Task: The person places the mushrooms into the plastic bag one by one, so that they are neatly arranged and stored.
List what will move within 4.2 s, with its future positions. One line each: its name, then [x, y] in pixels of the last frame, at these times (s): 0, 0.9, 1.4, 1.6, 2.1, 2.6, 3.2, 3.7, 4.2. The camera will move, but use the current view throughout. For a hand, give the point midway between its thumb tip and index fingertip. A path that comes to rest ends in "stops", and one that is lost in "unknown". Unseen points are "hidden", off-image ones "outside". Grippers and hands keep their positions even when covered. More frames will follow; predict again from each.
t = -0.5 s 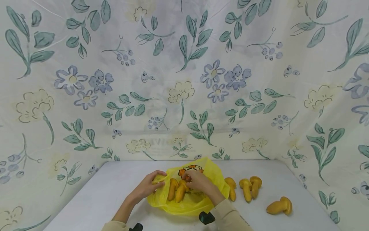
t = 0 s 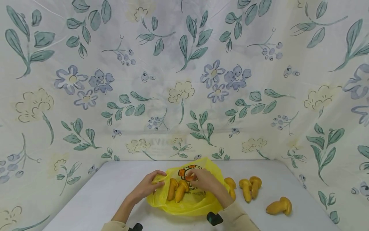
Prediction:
right hand: [180, 179] [196, 175] [202, 175] [204, 175] [212, 175] [218, 174] [225, 171] [230, 171] [234, 171]

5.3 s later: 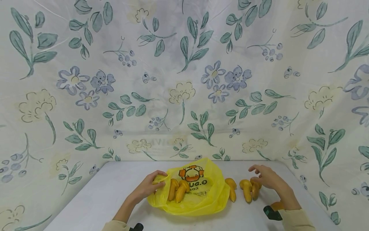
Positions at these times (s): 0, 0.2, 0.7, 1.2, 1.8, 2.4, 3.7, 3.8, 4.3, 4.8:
right hand: [240, 175] [240, 175] [244, 179] [246, 179] [247, 179] [247, 179] [245, 176] stops

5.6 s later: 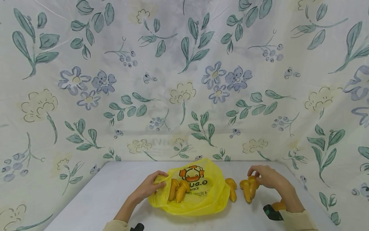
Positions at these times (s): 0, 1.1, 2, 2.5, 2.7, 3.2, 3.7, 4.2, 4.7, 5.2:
orange-yellow mushroom: [253, 186] [252, 185] [249, 184] [246, 182] [244, 182] [242, 182] [241, 182] [234, 184] [229, 186] [223, 182]
right hand: [241, 178] [241, 177] [238, 175] [235, 174] [234, 174] [232, 173] [230, 174] [225, 176] [219, 177] [213, 173]

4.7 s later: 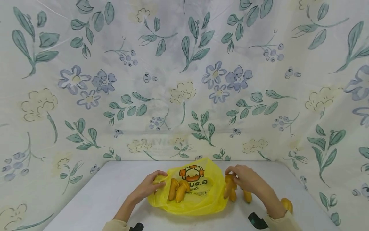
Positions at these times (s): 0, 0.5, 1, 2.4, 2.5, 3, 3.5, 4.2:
orange-yellow mushroom: [229, 185] [223, 182] [211, 178] [202, 182] [201, 182] [200, 185] [196, 189] [194, 191]
right hand: [219, 177] [213, 173] [203, 169] [193, 173] [193, 173] [191, 175] [188, 178] [185, 181]

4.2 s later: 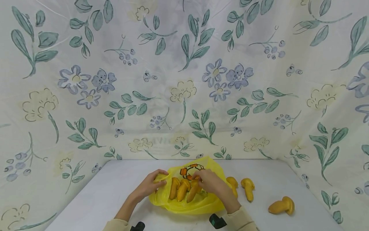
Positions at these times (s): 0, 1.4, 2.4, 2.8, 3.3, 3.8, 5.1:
right hand: [186, 180] [186, 181] [184, 182] [184, 182] [183, 181] [185, 181] [214, 178]

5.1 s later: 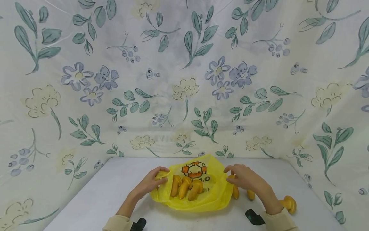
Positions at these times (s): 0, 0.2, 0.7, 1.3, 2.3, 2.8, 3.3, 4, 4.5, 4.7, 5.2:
right hand: [216, 177] [218, 176] [222, 175] [229, 173] [232, 178] [233, 180] stops

